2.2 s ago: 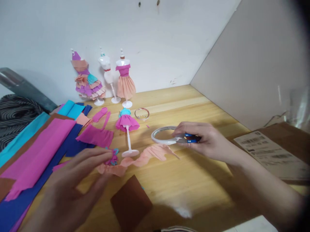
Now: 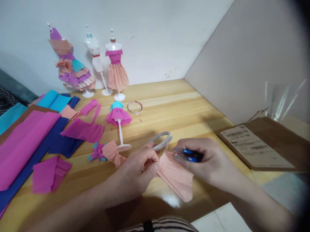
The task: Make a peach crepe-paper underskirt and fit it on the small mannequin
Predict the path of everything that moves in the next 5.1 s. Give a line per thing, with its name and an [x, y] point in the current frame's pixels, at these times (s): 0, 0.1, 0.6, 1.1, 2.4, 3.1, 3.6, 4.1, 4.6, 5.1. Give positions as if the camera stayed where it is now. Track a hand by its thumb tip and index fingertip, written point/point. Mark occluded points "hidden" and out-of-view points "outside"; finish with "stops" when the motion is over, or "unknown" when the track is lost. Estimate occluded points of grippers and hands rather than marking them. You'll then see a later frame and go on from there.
white tape roll: [159, 140] [161, 140] [159, 142] [164, 142] [161, 140] [156, 140] [152, 141] [154, 140] [152, 138] [151, 136]
blue thread snips: [189, 154] [191, 163] [185, 153] [178, 189] [193, 185] [188, 160] [183, 162] [180, 156] [172, 155] [167, 153]
pleated peach crepe paper: [170, 172] [169, 175] [168, 174] [162, 172] [168, 175] [166, 172] [165, 171] [165, 170] [161, 168] [161, 167]
left hand: [157, 165]/[154, 171] [158, 165]/[154, 170] [157, 165]/[153, 173] [158, 164]/[154, 172] [157, 163]/[154, 171] [156, 162]/[154, 170] [155, 161]/[153, 168] stops
right hand: [170, 157]/[180, 165] [173, 162]/[180, 170] [168, 157]/[171, 156] [173, 174]/[164, 176] [182, 169]/[173, 169] [177, 160]/[169, 155] [170, 163]/[163, 159] [174, 156]/[167, 156] [168, 153]/[164, 156] [164, 150]/[161, 155]

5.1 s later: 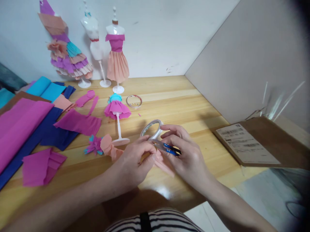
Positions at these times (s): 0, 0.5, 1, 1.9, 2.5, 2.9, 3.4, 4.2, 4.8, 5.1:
white tape roll: [152, 130] [152, 129] [153, 130] [159, 135] [160, 136] [160, 136] [161, 135] [160, 137] [163, 139] [163, 138]
blue thread snips: [167, 148] [171, 146] [179, 139] [188, 148] [184, 150] [182, 149] [179, 152] [188, 148] [187, 158] [183, 158]
pleated peach crepe paper: [160, 162] [157, 159] [158, 158] [163, 163] [165, 167] [166, 168] [163, 167] [161, 162] [162, 166] [162, 166]
left hand: [153, 154]/[153, 163] [151, 151]/[148, 159] [150, 152]/[146, 159] [155, 156]/[150, 165] [157, 158]/[153, 168] [159, 159]/[155, 170] [158, 157]/[154, 166] [155, 155]/[150, 165] [158, 155]/[149, 165] [158, 155]/[151, 165]
right hand: [164, 145]/[161, 149] [159, 143]/[157, 145] [163, 142]/[163, 143] [164, 151]/[168, 154] [163, 155]/[166, 158] [159, 154]/[168, 151] [159, 154]/[162, 159] [169, 148]/[167, 143] [168, 152]/[165, 154] [168, 153]/[168, 158]

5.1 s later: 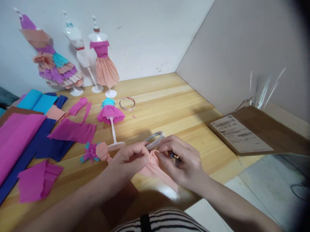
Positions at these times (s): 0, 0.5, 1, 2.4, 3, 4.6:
white tape roll: [154, 139] [154, 139] [156, 139] [154, 143] [153, 142] [162, 143]
pleated peach crepe paper: [155, 167] [156, 169] [156, 169] [157, 174] [156, 169] [164, 179]
left hand: [150, 157]/[144, 167] [153, 158]/[145, 168] [153, 159]/[147, 169] [154, 164]/[151, 173] [151, 160]/[145, 170] [150, 166]/[148, 171]
right hand: [161, 153]/[160, 158] [158, 153]/[161, 160] [160, 154]/[153, 155] [156, 160]/[159, 168] [158, 152]/[150, 159] [175, 156]/[180, 171]

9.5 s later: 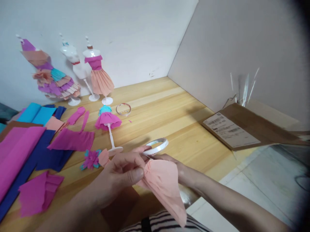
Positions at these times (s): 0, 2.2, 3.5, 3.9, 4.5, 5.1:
white tape roll: [155, 146] [152, 122] stops
blue thread snips: hidden [157, 134] [162, 140] stops
pleated peach crepe paper: [161, 182] hidden [115, 197] [115, 194] [119, 191] [128, 152]

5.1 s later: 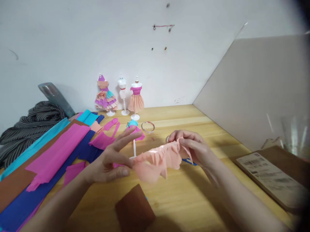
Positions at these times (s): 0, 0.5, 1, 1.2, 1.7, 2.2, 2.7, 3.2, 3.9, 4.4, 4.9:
pleated peach crepe paper: [159, 160] [165, 192] [195, 129] [181, 118] [160, 100] [145, 145] [149, 160] [149, 164] [148, 163] [151, 161] [162, 156]
left hand: [130, 174]/[137, 170] outside [158, 159]/[161, 126] [159, 137]/[153, 107] [144, 118]/[139, 93] [133, 133]/[153, 131] [141, 144]/[164, 136] [149, 142]/[158, 137] [147, 143]/[159, 136] [146, 147]/[158, 123] [148, 177]/[152, 149]
right hand: [180, 140]/[181, 145] [168, 150]/[169, 152] [146, 145]/[146, 159] [147, 142]/[150, 157] [157, 156]/[155, 169] [181, 129]/[176, 113] [166, 128]/[167, 134] [162, 133]/[160, 141] [161, 136]/[159, 143] [164, 136]/[164, 143] [189, 131]/[192, 140]

